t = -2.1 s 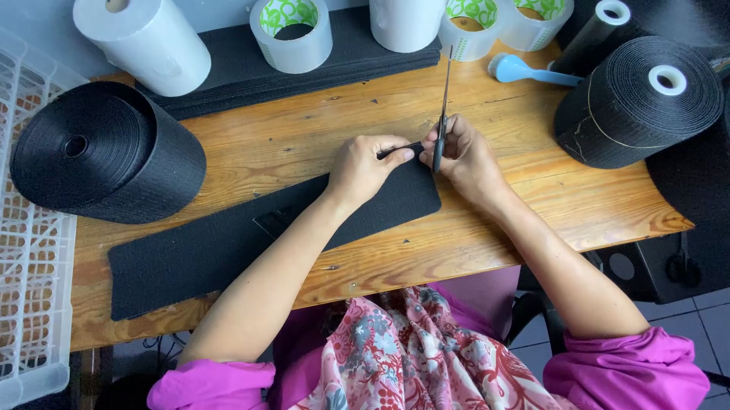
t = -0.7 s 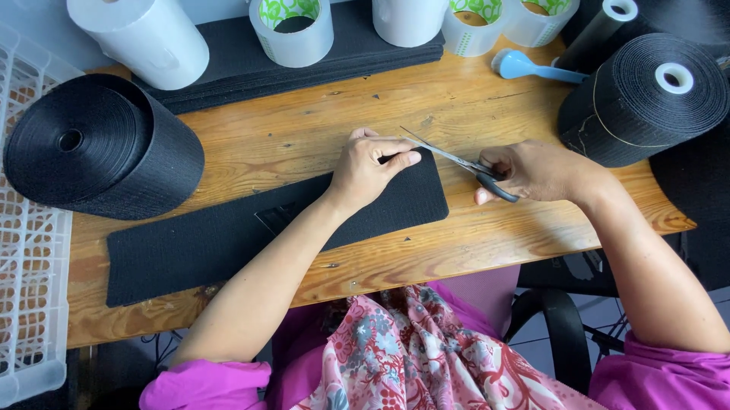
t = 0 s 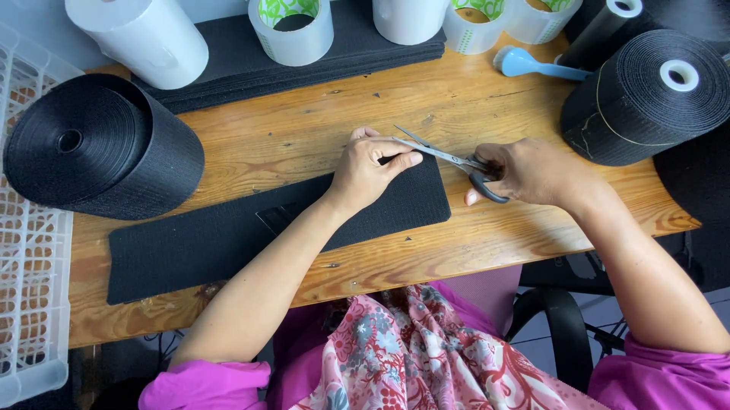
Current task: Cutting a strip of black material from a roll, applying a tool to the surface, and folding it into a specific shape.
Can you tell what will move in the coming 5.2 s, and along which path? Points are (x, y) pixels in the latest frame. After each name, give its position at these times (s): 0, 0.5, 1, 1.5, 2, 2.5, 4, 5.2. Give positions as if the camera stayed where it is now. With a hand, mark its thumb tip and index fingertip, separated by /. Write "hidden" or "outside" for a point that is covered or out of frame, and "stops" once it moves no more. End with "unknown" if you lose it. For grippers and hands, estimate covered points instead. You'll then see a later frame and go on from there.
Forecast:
black-handled scissors: (465, 163) (462, 162) (463, 164) (467, 165) (495, 142) (469, 133) (477, 147) (446, 179)
black template strip with white printed back: (271, 225) (272, 226) (272, 225) (270, 224) (274, 219) (268, 208) (310, 202) (301, 217)
left hand: (420, 155)/(419, 155) (419, 154)/(417, 156) (422, 158)/(418, 157) (422, 159)/(423, 155) (411, 132)/(415, 128) (397, 101)/(393, 92) (423, 139)/(426, 132) (423, 140)/(431, 138)
right hand: (464, 201)/(490, 180) (463, 198)/(493, 178) (468, 195)/(501, 179) (480, 191)/(508, 180) (454, 186)/(468, 158) (427, 163)/(449, 146) (424, 160)/(449, 151) (427, 211)/(443, 206)

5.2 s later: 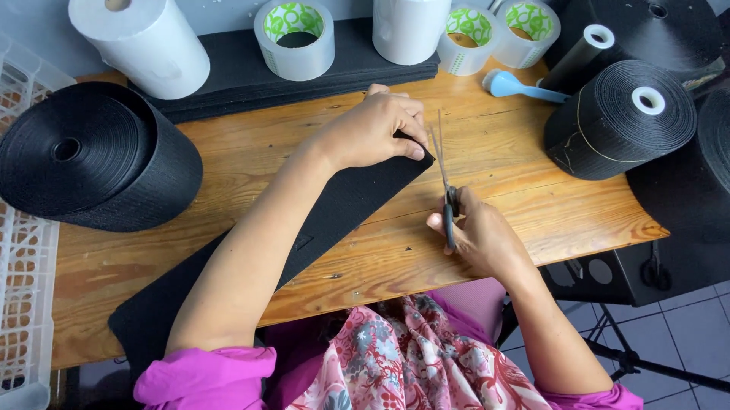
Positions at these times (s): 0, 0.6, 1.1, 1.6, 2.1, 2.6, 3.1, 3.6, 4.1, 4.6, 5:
black-handled scissors: (446, 191) (435, 186) (439, 183) (440, 183) (437, 181) (436, 183) (431, 186) (432, 187) (436, 185) stops
right hand: (428, 222)/(442, 217) (423, 221)/(443, 217) (422, 218)/(443, 216) (419, 217)/(435, 218) (415, 212)/(436, 219) (414, 212)/(440, 223) (413, 216)/(424, 225) (419, 219)/(443, 216) (420, 216)/(443, 216) (421, 217)/(448, 220) (419, 220)/(446, 227)

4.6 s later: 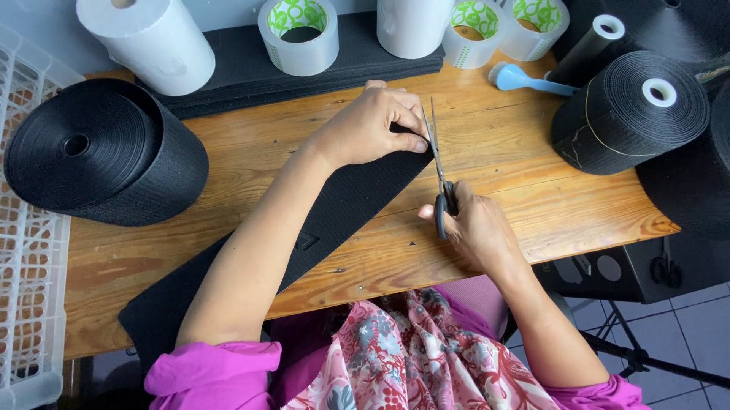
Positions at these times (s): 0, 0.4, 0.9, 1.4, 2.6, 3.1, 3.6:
black-handled scissors: (441, 178) (443, 180) (490, 165) (510, 153) (504, 152) stops
black template strip with white printed back: (308, 228) (308, 228) (309, 229) (313, 231) (324, 225) (347, 173) (340, 161)
left hand: (434, 150)/(436, 141) (434, 151)/(434, 144) (433, 152)/(439, 144) (433, 153)/(432, 153) (447, 140)/(452, 138) (378, 137)/(345, 56) (330, 169)/(317, 116)
right hand: (425, 212)/(453, 215) (423, 215)/(451, 222) (477, 197)/(487, 199) (522, 173)/(549, 168) (444, 158)/(440, 140) (464, 94)/(463, 104) (469, 80)/(477, 87)

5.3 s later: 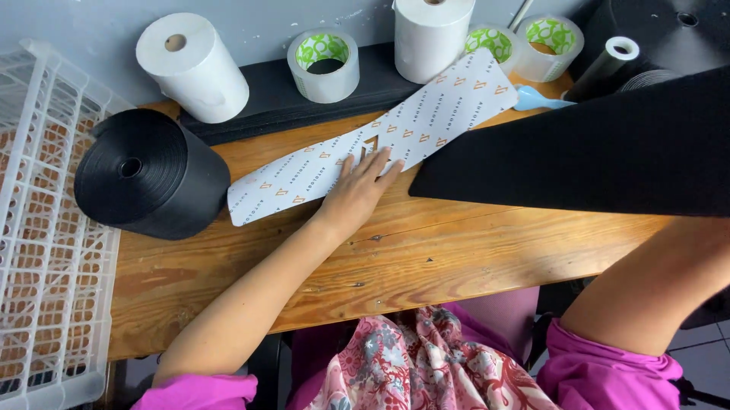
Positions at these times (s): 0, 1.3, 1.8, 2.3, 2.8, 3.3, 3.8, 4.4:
plain black fabric strip: hidden (419, 129) (373, 159) (379, 173) (375, 176) (367, 191) (363, 208) (355, 194)
black template strip with white printed back: (371, 146) (358, 139) stops
light blue brush: (536, 100) (536, 100) (536, 100) (525, 99) (519, 53) (364, 172) (348, 193) (365, 183)
left hand: (365, 188)/(398, 166) (332, 194)/(320, 185) (263, 221)/(257, 190) (348, 229)/(342, 168) (361, 222)/(357, 167) (362, 225)/(344, 143) (341, 186)/(345, 158) (332, 176)/(343, 162)

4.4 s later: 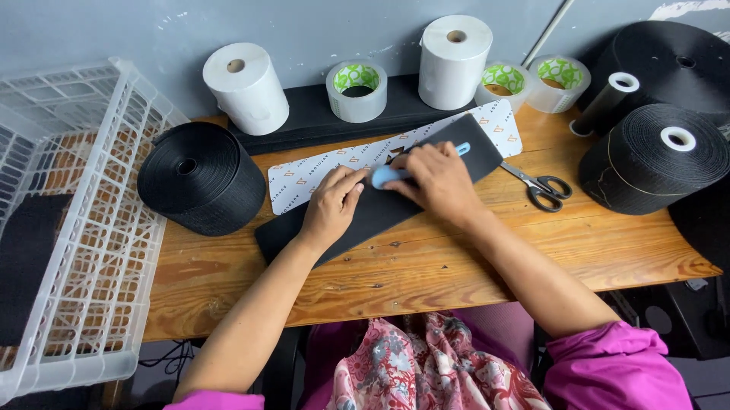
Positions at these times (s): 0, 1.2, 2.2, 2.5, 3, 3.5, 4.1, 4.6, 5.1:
plain black fabric strip: (379, 203) (369, 204) (363, 223) (347, 212) (354, 220) (348, 236) (313, 232) stops
light blue brush: (401, 172) (426, 159) (431, 157) (424, 167) (412, 175) (449, 150) (424, 150) (421, 161) (413, 171)
left hand: (359, 186)/(370, 173) (347, 188)/(362, 175) (328, 196)/(344, 186) (307, 184)/(320, 172) (307, 189)/(323, 174) (283, 224)/(287, 210) (383, 209)/(376, 171) (387, 177)/(389, 164) (384, 176)/(388, 161)
right hand: (388, 181)/(401, 166) (416, 162)/(434, 146) (421, 158)/(424, 159) (409, 185)/(417, 172) (407, 174)/(402, 180) (431, 189)/(444, 163) (421, 170)/(433, 146) (423, 166)/(431, 153) (411, 174)/(425, 162)

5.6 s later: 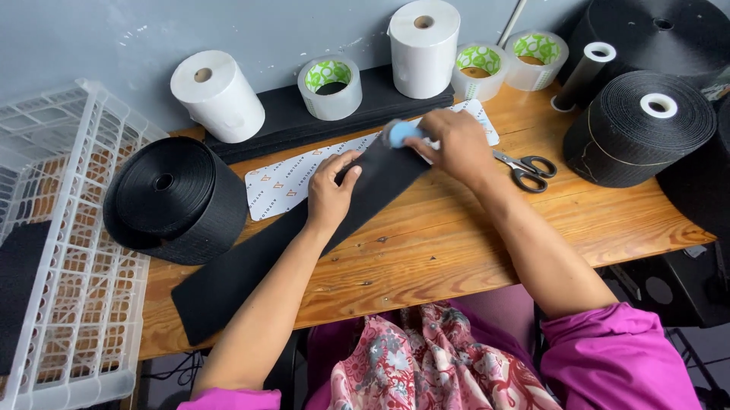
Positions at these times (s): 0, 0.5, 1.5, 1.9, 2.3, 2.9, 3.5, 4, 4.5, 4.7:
plain black fabric strip: (297, 233) (295, 233) (298, 233) (297, 234) (296, 233) (293, 236) (288, 234) (294, 234) (359, 185) (363, 183)
light blue brush: (408, 133) (435, 121) (425, 130) (430, 118) (440, 111) (404, 172) (449, 117) (444, 107) (460, 113) (468, 113)
left hand: (359, 167)/(362, 153) (357, 166)/(359, 153) (360, 167)/(361, 154) (361, 168)/(362, 154) (359, 167)/(361, 152) (355, 165)/(358, 151) (344, 162)/(345, 147) (356, 166)/(360, 151) (352, 168)/(349, 155) (350, 172)/(352, 159)
right hand: (406, 142)/(421, 134) (424, 133)/(436, 117) (413, 139)/(435, 124) (415, 129)/(437, 116) (425, 121)/(446, 109) (393, 172)/(409, 157) (433, 125)/(451, 113) (427, 124)/(446, 99) (460, 114)/(467, 101) (476, 119)/(477, 101)

